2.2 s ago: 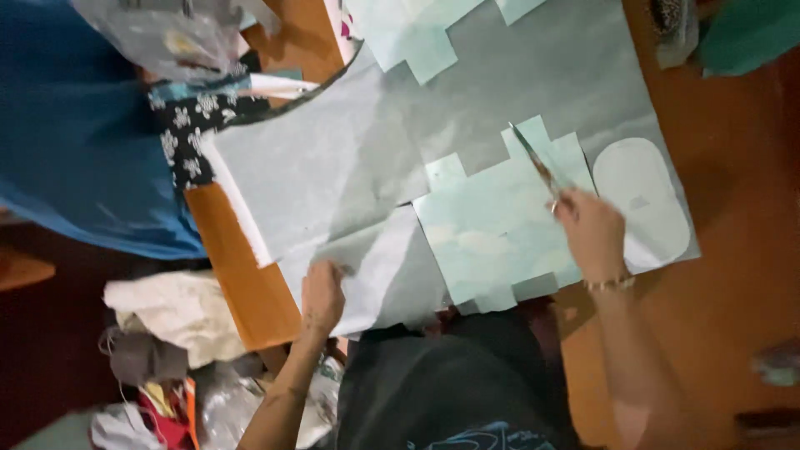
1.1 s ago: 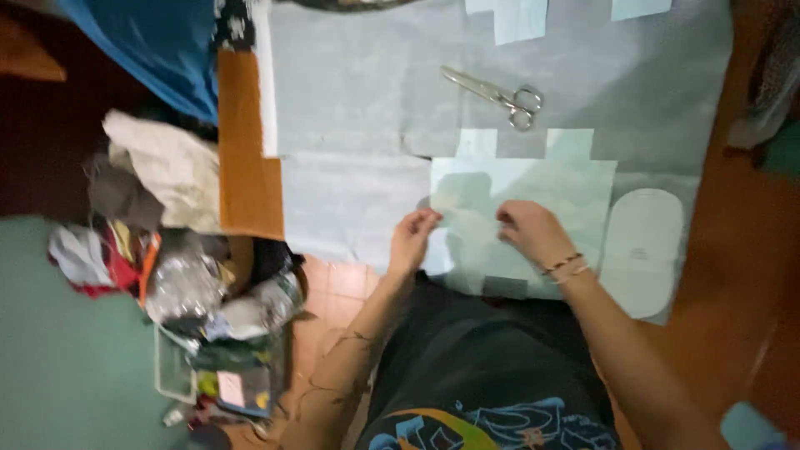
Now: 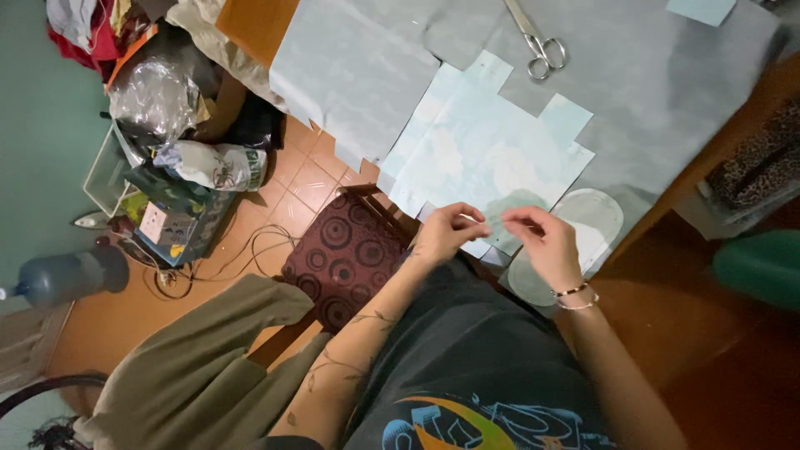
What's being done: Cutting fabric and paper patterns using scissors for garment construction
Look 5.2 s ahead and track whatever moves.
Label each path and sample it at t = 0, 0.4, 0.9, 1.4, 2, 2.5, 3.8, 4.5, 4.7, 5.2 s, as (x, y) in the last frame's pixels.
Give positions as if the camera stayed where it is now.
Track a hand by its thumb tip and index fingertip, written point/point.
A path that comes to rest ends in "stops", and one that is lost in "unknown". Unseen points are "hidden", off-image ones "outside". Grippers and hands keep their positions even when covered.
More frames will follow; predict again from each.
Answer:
left hand: (491, 231)/(485, 219) (475, 222)/(466, 218) (432, 212)/(418, 211) (397, 181)/(381, 178) (422, 184)/(411, 156) (440, 206)/(433, 173) (465, 132)/(471, 103) (466, 123)/(449, 89) (451, 116)/(441, 97) (455, 116)/(444, 106)
right hand: (505, 223)/(504, 216) (510, 217)/(507, 214) (503, 192)/(503, 186) (502, 192)/(500, 188) (503, 192)/(502, 188) (505, 189)/(506, 181) (488, 98)/(486, 94) (479, 88)/(477, 86) (478, 89)/(477, 86) (471, 89)/(473, 85)

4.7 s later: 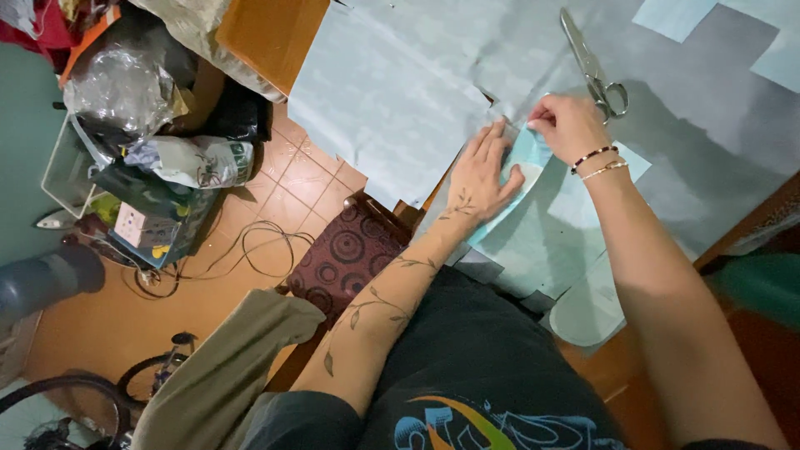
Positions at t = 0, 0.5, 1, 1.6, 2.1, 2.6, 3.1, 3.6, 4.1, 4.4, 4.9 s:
light turquoise printed cutout with tabs: (552, 202) (552, 203) (547, 202) (557, 197) (553, 199) (551, 202) (553, 206) (576, 234) (579, 246) (573, 241) (584, 243)
left hand: (519, 169)/(508, 145) (524, 169)/(511, 157) (523, 173)/(509, 170) (517, 168)/(513, 135) (513, 171)/(518, 139) (516, 174)/(518, 140) (541, 164)/(517, 120) (584, 223)/(570, 183) (581, 223)/(583, 201) (564, 202)/(575, 186) (584, 219)/(581, 188)
right hand: (534, 122)/(533, 119) (527, 123)/(530, 119) (516, 125)/(524, 120) (555, 116)/(561, 106) (548, 101)/(543, 91) (544, 91)/(542, 89) (594, 185)/(603, 185) (618, 217)/(616, 215) (597, 176)/(595, 171) (590, 177)/(593, 176) (591, 179)/(594, 179)

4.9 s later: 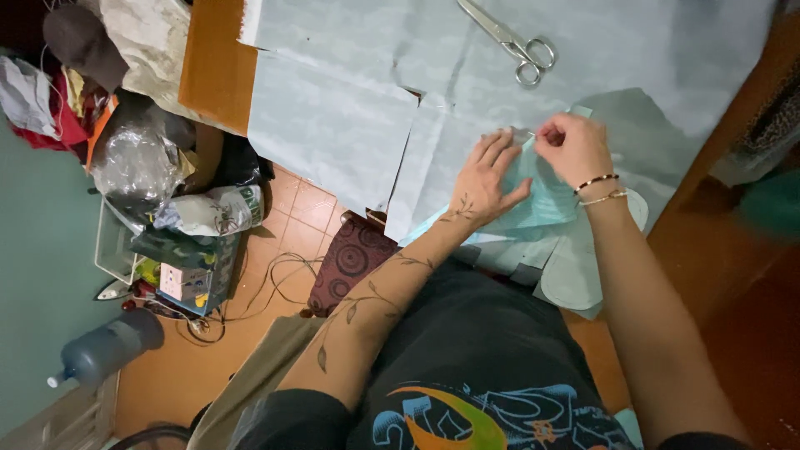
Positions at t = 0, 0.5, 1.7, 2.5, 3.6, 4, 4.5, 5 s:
light turquoise printed cutout with tabs: (528, 202) (530, 207) (543, 215) (540, 220) (535, 222) (529, 219) (526, 218) (520, 220)
left hand: (531, 180)/(520, 150) (550, 177)/(534, 150) (572, 163)/(552, 150) (567, 163)/(548, 152) (567, 182)/(572, 136) (561, 157)/(559, 140) (556, 162)/(553, 138) (554, 160)/(551, 143)
right hand: (538, 139)/(542, 139) (564, 89)/(565, 92) (574, 123)/(579, 121) (570, 118)/(571, 116) (602, 167)/(601, 153) (594, 157)/(601, 140) (582, 150)/(588, 132) (589, 129)/(587, 140)

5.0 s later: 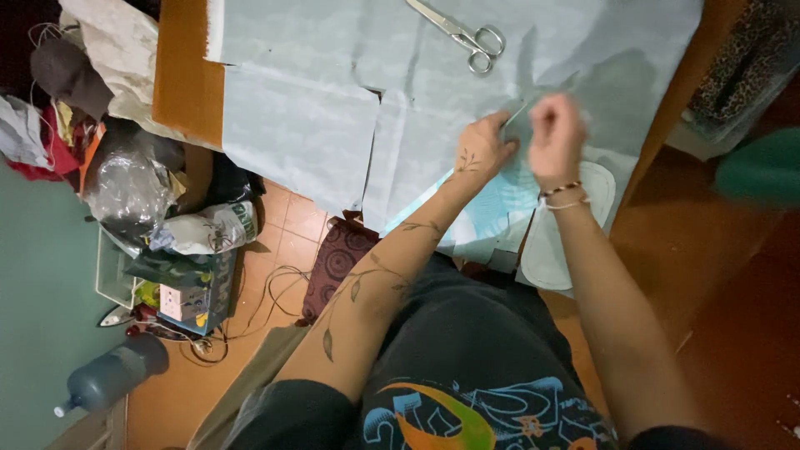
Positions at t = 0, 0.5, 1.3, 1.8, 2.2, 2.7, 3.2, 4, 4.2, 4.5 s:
light turquoise printed cutout with tabs: (490, 206) (500, 209) (493, 189) (474, 186) (471, 181) (470, 181) (467, 185) (435, 172) (435, 170) (442, 171)
left hand: (516, 144)/(511, 128) (506, 189)/(508, 168) (437, 220)/(424, 173) (406, 206)/(392, 182) (429, 222)/(416, 200) (442, 231)/(429, 201) (434, 212)/(428, 206) (386, 223)/(378, 217) (390, 220)/(379, 214) (414, 216)/(403, 198)
right hand: (542, 110)/(539, 120) (587, 147)/(597, 153) (558, 187)/(560, 182) (471, 216)/(476, 216) (487, 213)/(485, 209) (492, 196)/(496, 196) (473, 162)/(480, 158) (451, 196)/(452, 192) (452, 193)/(452, 189) (483, 167)/(481, 163)

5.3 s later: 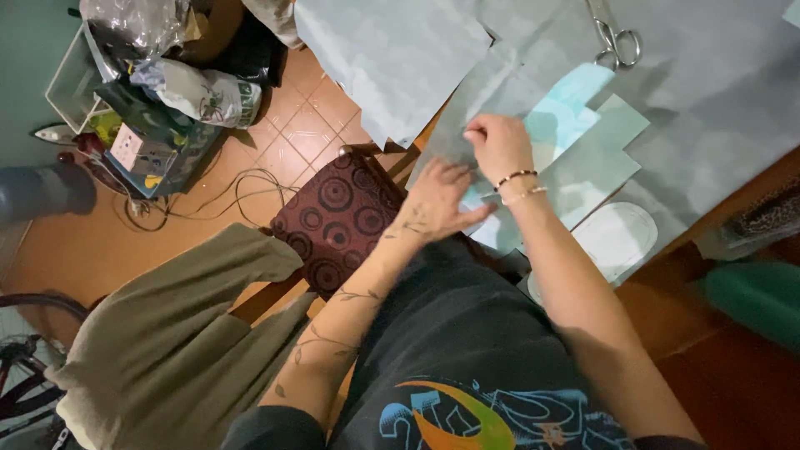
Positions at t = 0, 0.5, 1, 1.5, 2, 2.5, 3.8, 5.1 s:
light turquoise printed cutout with tabs: (558, 155) (550, 157) (550, 157) (550, 157) (550, 157) (534, 141) (549, 143) (561, 152)
large gray fabric sheet: (572, 37) (575, 43) (575, 46) (576, 47) (575, 49) (578, 47) (592, 39) (596, 54)
left hand: (498, 210)/(476, 179) (466, 171)/(446, 148) (434, 165)/(426, 162) (430, 160)/(429, 160) (438, 164)/(437, 165) (421, 164)/(426, 169) (499, 185)/(489, 167) (485, 203)/(458, 204)
right hand: (466, 132)/(466, 130) (474, 119)/(480, 117) (445, 178)/(450, 170) (447, 175)/(447, 170) (444, 167)/(461, 154) (453, 196)/(454, 191) (567, 197)/(564, 191) (486, 214)/(489, 211)

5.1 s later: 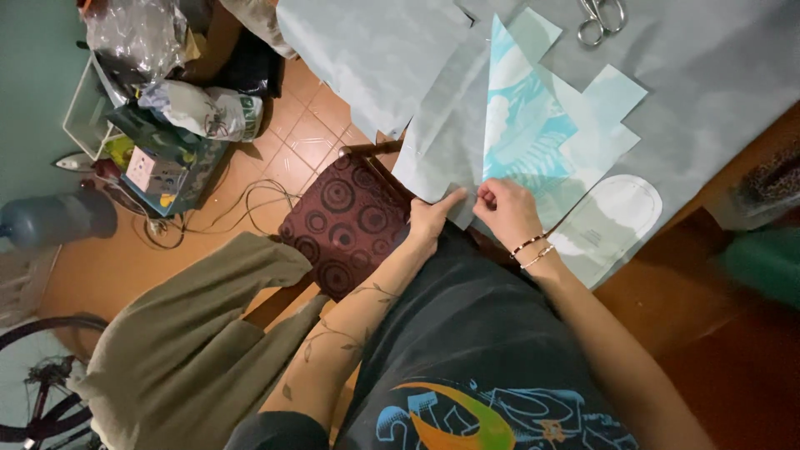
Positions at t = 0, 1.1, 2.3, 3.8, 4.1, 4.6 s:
large gray fabric sheet: (570, 25) (571, 35) (569, 39) stops
left hand: (473, 190)/(449, 194) (459, 186)/(446, 190) (469, 188)/(445, 190) (464, 185)/(455, 190) (465, 180)/(452, 195) (479, 221)/(465, 215)
right hand: (478, 201)/(480, 197) (475, 194)/(491, 188) (511, 140)/(514, 143) (478, 196)/(477, 192) (473, 190)/(482, 187) (542, 219)/(546, 208)

